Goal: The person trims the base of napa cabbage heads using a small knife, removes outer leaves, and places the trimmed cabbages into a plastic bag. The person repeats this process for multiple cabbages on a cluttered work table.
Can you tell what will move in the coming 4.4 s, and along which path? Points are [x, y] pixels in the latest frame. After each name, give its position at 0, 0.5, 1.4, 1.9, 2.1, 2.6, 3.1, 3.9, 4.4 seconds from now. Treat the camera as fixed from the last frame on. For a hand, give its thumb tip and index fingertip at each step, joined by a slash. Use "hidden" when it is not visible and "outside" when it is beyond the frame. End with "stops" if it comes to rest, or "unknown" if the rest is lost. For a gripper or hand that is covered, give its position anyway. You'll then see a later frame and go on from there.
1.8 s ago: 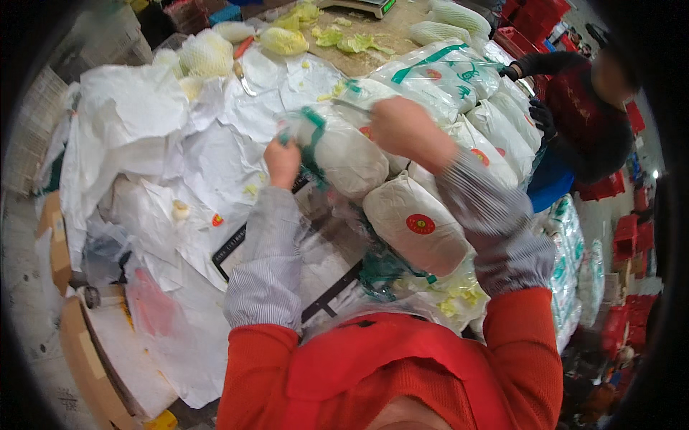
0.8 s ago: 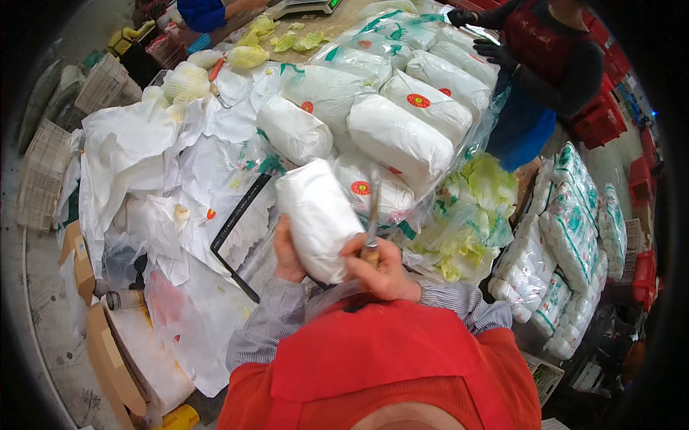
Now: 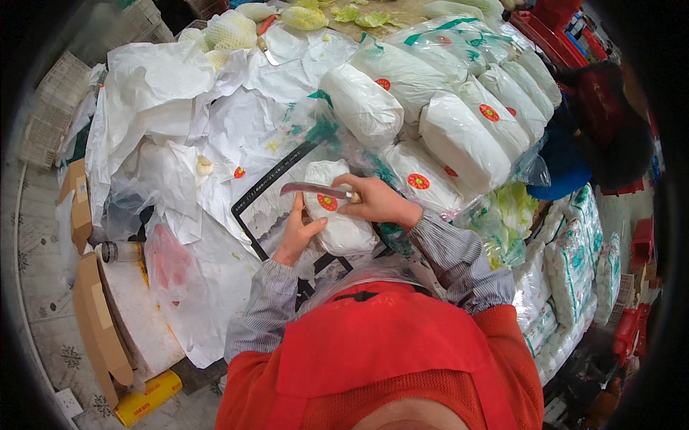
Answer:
curved knife with wooden handle: [321, 190] [474, 181] [391, 173] [373, 193] [358, 195] [359, 222] [325, 234] [319, 227] [340, 213]
napa cabbage: hidden [318, 231] [260, 221] [280, 209] [290, 258] [271, 244] [302, 243] [304, 241] [293, 256]
white paper wrapper with red sticker: [338, 210] [351, 204] [337, 213] [333, 203] stops
left hand: [324, 219]/[308, 186] [295, 209]/[272, 194] [239, 217]/[248, 200] [226, 229]/[241, 184] [263, 229]/[324, 219] [253, 232]/[258, 183] [311, 259]/[293, 219] [311, 256]/[294, 218] [302, 262]/[272, 225]
right hand: [343, 213]/[338, 186] [438, 190]/[443, 192] [392, 195]/[393, 184] [339, 223]/[330, 184] [344, 251]/[327, 190] [358, 231]/[359, 243] [344, 250]/[350, 244] [344, 243]/[345, 233] [344, 238]/[343, 234]

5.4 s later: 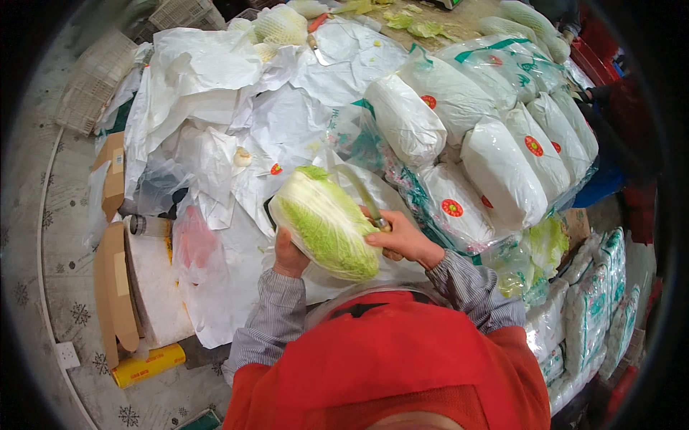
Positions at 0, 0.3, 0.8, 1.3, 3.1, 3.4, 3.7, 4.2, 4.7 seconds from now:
curved knife with wooden handle: [368, 203] [365, 187] [366, 203] [375, 212] [384, 204] [391, 199] [387, 182] [375, 179] [381, 196]
napa cabbage: [325, 226] [330, 229] [336, 234] [342, 237] [333, 232] [317, 223] [343, 228] [329, 218] [337, 218]
left hand: [282, 227]/[304, 195] [320, 236]/[311, 193] [334, 245]/[324, 196] [338, 248]/[329, 196] [326, 242]/[322, 193] [284, 224]/[302, 193] [322, 242]/[335, 192] [337, 244]/[320, 194] [350, 255]/[316, 197]
right hand: [365, 237]/[358, 208] [353, 229]/[356, 206] [358, 247]/[368, 239] [366, 254]/[370, 248] [378, 223]/[367, 194] [379, 211]/[377, 175] [370, 218]/[358, 196] [362, 219]/[361, 191] [365, 237]/[364, 218]

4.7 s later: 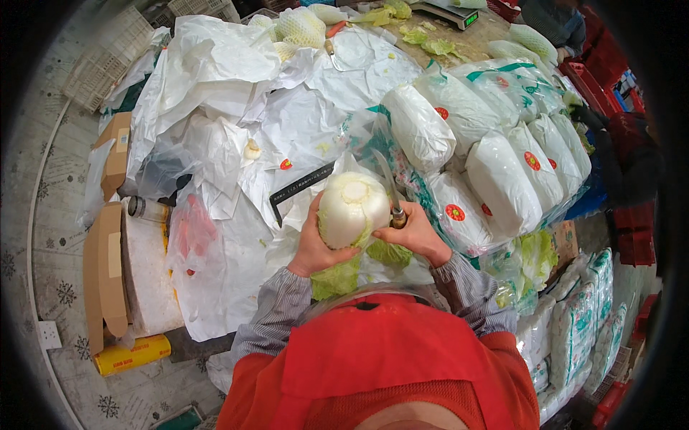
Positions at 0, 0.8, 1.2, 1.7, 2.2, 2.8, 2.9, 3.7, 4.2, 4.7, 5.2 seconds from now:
curved knife with wooden handle: [392, 196] [458, 223] [559, 236] [471, 282] [399, 229] [426, 208] [414, 208] [406, 206] [379, 195] [384, 199] [353, 229]
napa cabbage: [353, 211] [375, 77] [474, 34] [474, 34] hidden hidden hidden hidden hidden hidden hidden
napa cabbage: hidden hidden hidden hidden hidden [386, 212] [363, 225] [285, 209] [309, 207] [318, 228] [337, 234]
white paper wrapper with red sticker: [503, 184] [503, 184] [503, 184] [466, 201] [365, 217] [331, 208] [305, 199] [342, 196] [361, 178] stops
left hand: [357, 251]/[328, 192] [350, 56]/[370, 58] [490, 143]/[482, 109] [453, 182]/[460, 178] [361, 219]/[342, 184] [242, 171]/[235, 174] [218, 160]/[206, 154] [257, 216]/[283, 197] [227, 226]/[264, 191] [300, 217]/[313, 189] [335, 259]/[325, 208]
right hand: [374, 233]/[373, 216] [447, 229]/[448, 226] [531, 221]/[538, 216] [452, 274]/[458, 258] [379, 242]/[387, 216] [409, 226]/[414, 208] [404, 230]/[411, 210] [402, 224]/[401, 211] [361, 242]/[354, 192] [378, 223]/[379, 219] [374, 251]/[374, 240]

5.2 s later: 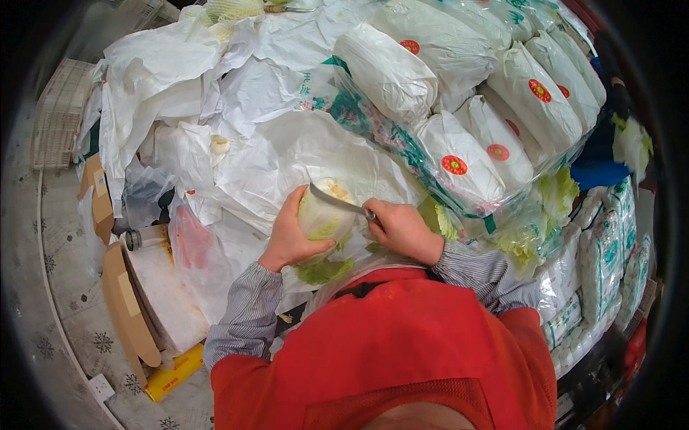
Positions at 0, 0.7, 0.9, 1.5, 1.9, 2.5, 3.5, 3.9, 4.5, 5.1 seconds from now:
curved knife with wooden handle: [342, 203] [336, 181] [354, 187] [362, 158] [347, 171] [355, 166] [351, 180] [325, 172] [390, 166] [349, 206]
napa cabbage: [326, 213] [339, 215] [325, 214] [320, 227] [321, 241] [316, 233] [313, 223] [315, 215] [279, 232] [268, 218]
left hand: [330, 241]/[306, 187] [335, 245]/[315, 193] [328, 242]/[301, 193] [286, 218]/[315, 187] [280, 223]/[323, 194] [283, 224]/[310, 182] [272, 211]/[296, 174] [322, 201]/[301, 167] [284, 257]/[265, 194] [298, 225]/[234, 195]
right hand: [371, 222]/[368, 210] [363, 205]/[366, 202] [361, 198]/[364, 195] [348, 207]/[340, 173] [360, 200]/[343, 173] [343, 211]/[334, 177] [335, 210]/[331, 169] [349, 213]/[348, 160] [380, 173]/[374, 144] [381, 231]/[373, 218]

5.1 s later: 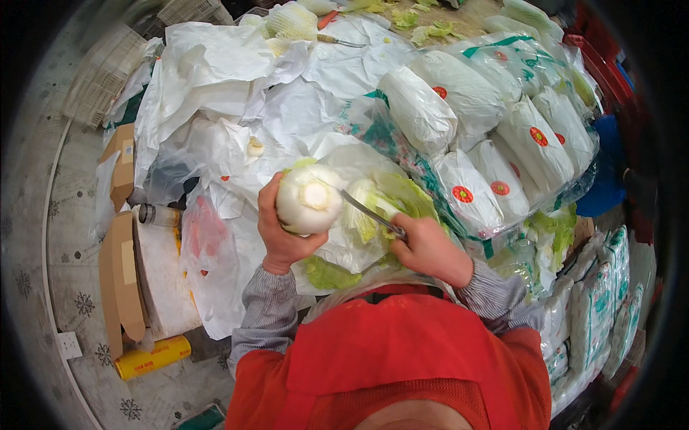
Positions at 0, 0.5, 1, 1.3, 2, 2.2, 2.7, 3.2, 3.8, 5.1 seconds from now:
curved knife with wooden handle: [371, 214] [390, 194] [387, 175] [368, 169] [446, 168] [485, 172] [480, 165] [484, 158] [390, 184] [347, 209]
napa cabbage: [310, 200] [326, 222] [334, 193] [346, 196] [341, 104] [392, 38] [370, 8] [370, 8] [370, 8] hidden
white paper wrapper with red sticker: [418, 110] [418, 110] [418, 110] [418, 110] [418, 110] [418, 110] [418, 110] [355, 140] [356, 214] [323, 210]
left hand: [324, 223]/[280, 179] [321, 248]/[312, 189] [312, 196]/[329, 168] [343, 215]/[342, 179] [314, 94]/[334, 92] [374, 17]/[386, 28] [434, 105]/[413, 61] [336, 145]/[341, 144] [340, 227]/[335, 203] [330, 224]/[300, 191]
right hand: [396, 239]/[390, 227] [393, 216]/[379, 204] [371, 217]/[370, 165] [379, 205]/[375, 167] [441, 194]/[439, 182] [465, 195]/[463, 191] [466, 195]/[463, 189] [469, 187]/[468, 181] [379, 202]/[382, 190] [337, 220]/[337, 190]

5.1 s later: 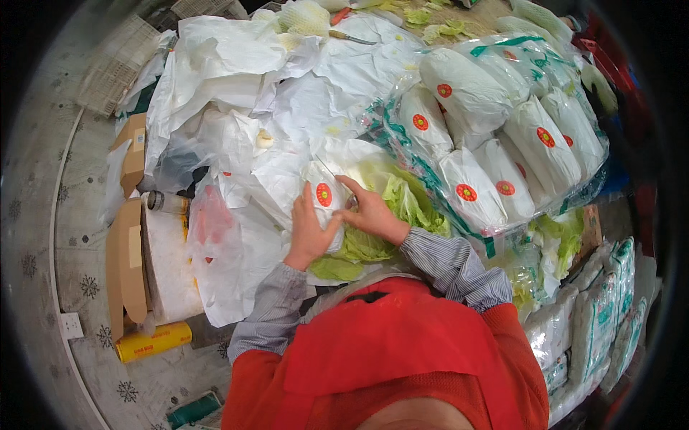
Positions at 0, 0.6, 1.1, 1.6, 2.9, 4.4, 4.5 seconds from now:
curved knife with wooden handle: [351, 202] [396, 165] [405, 226] [389, 166] [374, 210] [403, 173] [402, 172]
napa cabbage: hidden hidden hidden [323, 195] [352, 207] [374, 208] [373, 208]
white paper wrapper with red sticker: [326, 202] [331, 196] [359, 201] [360, 206] [316, 183] stops
left hand: [334, 216]/[305, 183] [317, 210]/[300, 183] [344, 215]/[330, 187] [315, 195]/[289, 173] [352, 233]/[347, 185] [361, 204]/[359, 175] [358, 201]/[360, 176]
right hand: [340, 213]/[342, 183] [387, 212]/[390, 216] [407, 223]/[401, 201] [391, 188]/[391, 163] [393, 230]/[394, 221] [385, 198]/[379, 186] [387, 198]/[379, 185]

